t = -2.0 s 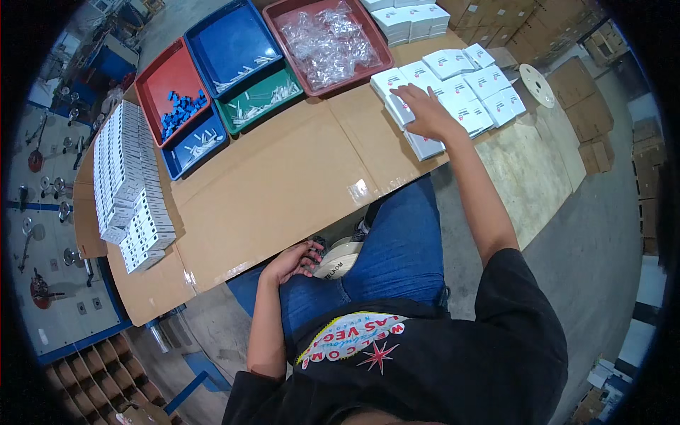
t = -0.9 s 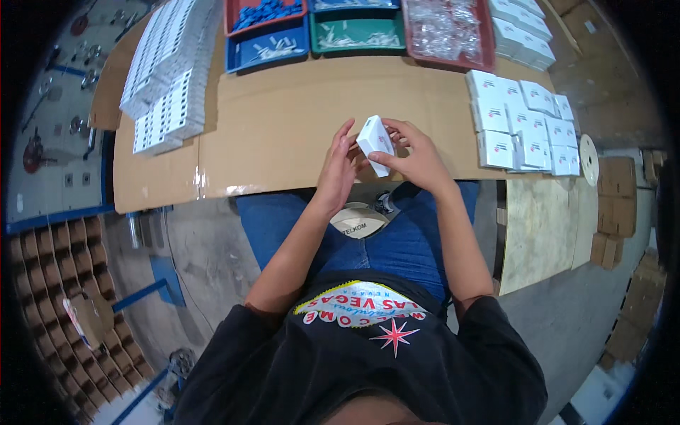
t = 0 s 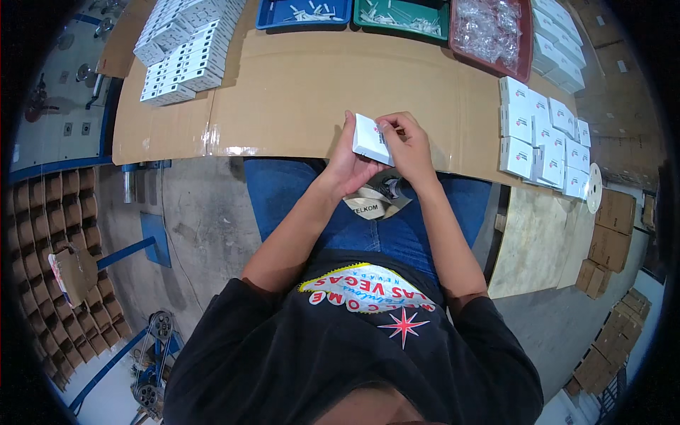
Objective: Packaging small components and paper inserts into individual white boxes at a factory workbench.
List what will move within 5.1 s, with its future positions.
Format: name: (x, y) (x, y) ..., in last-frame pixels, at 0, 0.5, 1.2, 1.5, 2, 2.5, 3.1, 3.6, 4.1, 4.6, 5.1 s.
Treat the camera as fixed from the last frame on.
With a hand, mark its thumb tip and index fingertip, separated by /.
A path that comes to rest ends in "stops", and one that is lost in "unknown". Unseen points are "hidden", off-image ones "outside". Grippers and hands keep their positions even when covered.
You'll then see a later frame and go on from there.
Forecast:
white plastic box lid with logo: (371, 139) (368, 142) (375, 156) (390, 161) (391, 161) hidden hidden (375, 159) (377, 148) (369, 167) (365, 169)
white plastic box base: (368, 153) (354, 144) (367, 164) hidden hidden hidden hidden hidden (362, 141) (362, 144) (356, 165)
left hand: (345, 111)/(387, 121) (343, 110)/(385, 112) (374, 130)/(402, 121) (380, 139)/(405, 138) (374, 132)/(403, 150) (357, 127)/(401, 141) (355, 124)/(393, 138) (358, 125)/(389, 138) (344, 114)/(388, 113) (347, 117)/(394, 127) (339, 116)/(376, 121)
right hand: (384, 125)/(380, 123) (388, 130)/(386, 124) (380, 157)/(389, 144) (379, 156)/(396, 153) (380, 142)/(397, 148) (366, 142)/(380, 145) (363, 137)/(375, 141) (363, 138)/(375, 145) (405, 121)/(408, 114) (371, 131)/(384, 133) (358, 129)/(373, 129)

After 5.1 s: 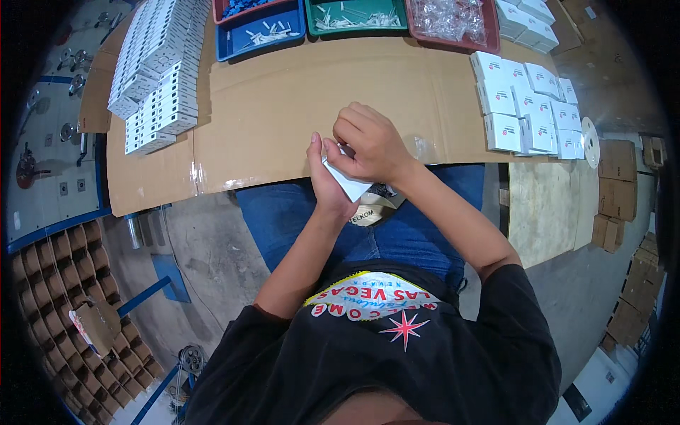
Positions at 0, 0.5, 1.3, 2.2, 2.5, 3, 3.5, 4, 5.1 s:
white plastic box lid with logo: (348, 181) (349, 146) (396, 135) (380, 125) (378, 121) (381, 114) stops
white plastic box base: (339, 178) (340, 173) (334, 140) (331, 130) (330, 126) (330, 123) stops
left hand: (312, 134)/(350, 131) (300, 137)/(346, 129) (294, 129)/(327, 114) (340, 150)/(306, 114) (341, 147)/(306, 114) (341, 143)/(304, 113) stops
right hand: (331, 144)/(346, 141) (334, 138)/(352, 135) (388, 117)/(404, 124) (400, 143)/(396, 139) (398, 137)/(400, 132) (395, 137)/(404, 130) (391, 139)/(403, 106) (390, 134)/(401, 104) (457, 29)/(466, 28)

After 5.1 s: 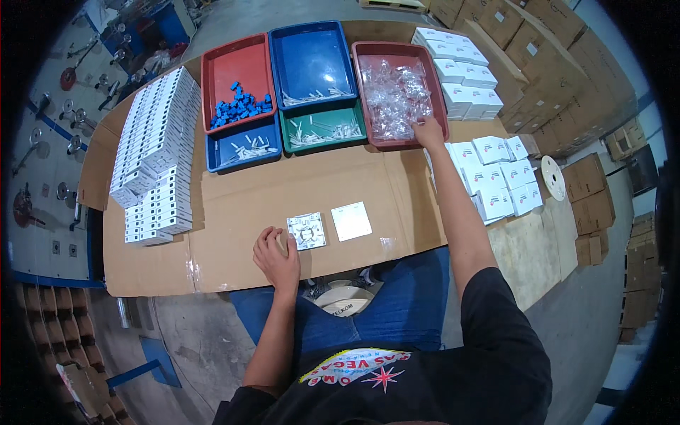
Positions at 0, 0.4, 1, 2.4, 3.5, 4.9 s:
small clear plastic bag: hidden hidden (389, 98) (342, 229) (330, 237) (328, 238)
right hand: (411, 122)/(419, 118) (420, 121)/(424, 117) (386, 105)/(387, 97) (350, 223)/(347, 218) (341, 230)/(340, 231) (344, 134)/(343, 131)

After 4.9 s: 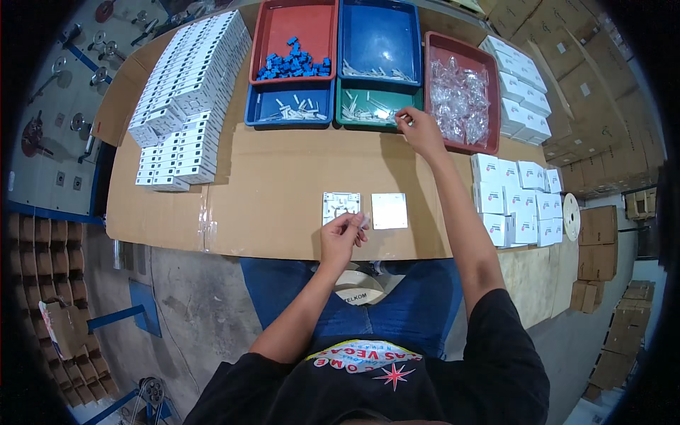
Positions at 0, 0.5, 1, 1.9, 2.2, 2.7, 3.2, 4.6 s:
small clear plastic bag: (362, 222) (364, 220) (363, 220) (370, 225) (374, 230) (375, 230) (373, 229) (368, 228)
small white plastic wall plug: hidden (385, 116) (402, 120) (380, 226) (380, 227) (380, 227) (381, 228) (371, 232)
left hand: (358, 214)/(365, 222) (358, 211)/(367, 220) (354, 210)/(365, 221) (368, 222)/(368, 216) stops
right hand: (399, 119)/(398, 116) (386, 119)/(385, 116) (401, 116)/(399, 115) (386, 226)/(383, 222) (388, 226)/(386, 221) (387, 227)/(386, 224) (389, 227)/(388, 224) (378, 232)/(377, 224)

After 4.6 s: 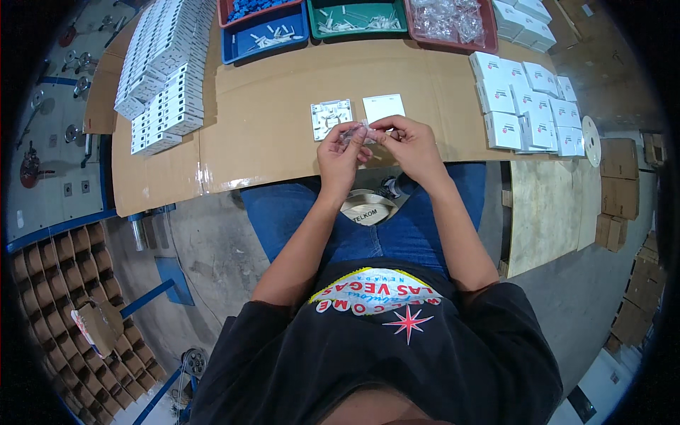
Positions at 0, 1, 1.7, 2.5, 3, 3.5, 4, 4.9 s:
small clear plastic bag: (362, 134) (364, 132) (363, 130) (376, 127) (392, 142) (386, 143) (387, 141) (379, 128)
thin translucent sleeve: hidden hidden hidden hidden hidden hidden outside (386, 112)
left hand: (363, 131)/(362, 125) (353, 125)/(360, 123) (345, 122)/(357, 119) (365, 132)/(367, 132) (378, 138)/(380, 137) (380, 140)/(383, 141) (380, 140)/(382, 141) (368, 129)/(374, 132)
right hand: (374, 136)/(372, 128) (374, 139)/(374, 131) (378, 137)/(382, 134) (384, 119)/(388, 119) outside outside outside (392, 109)/(393, 116)

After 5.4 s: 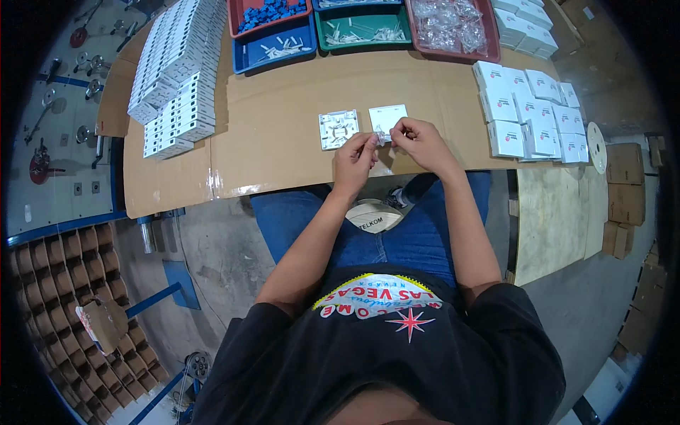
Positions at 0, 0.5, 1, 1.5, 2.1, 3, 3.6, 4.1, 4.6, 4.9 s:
small white plastic stick: hidden hidden hidden hidden hidden hidden hidden (303, 44) (312, 44) (358, 84)
right hand: (392, 134)/(394, 140) (389, 133)/(392, 142) (383, 132)/(386, 138) (380, 139)/(383, 136) (390, 136)/(390, 134) (390, 126)/(391, 127) (311, 41)/(309, 38) (311, 42)/(309, 44) (316, 47)/(318, 42) (364, 84)/(362, 78)

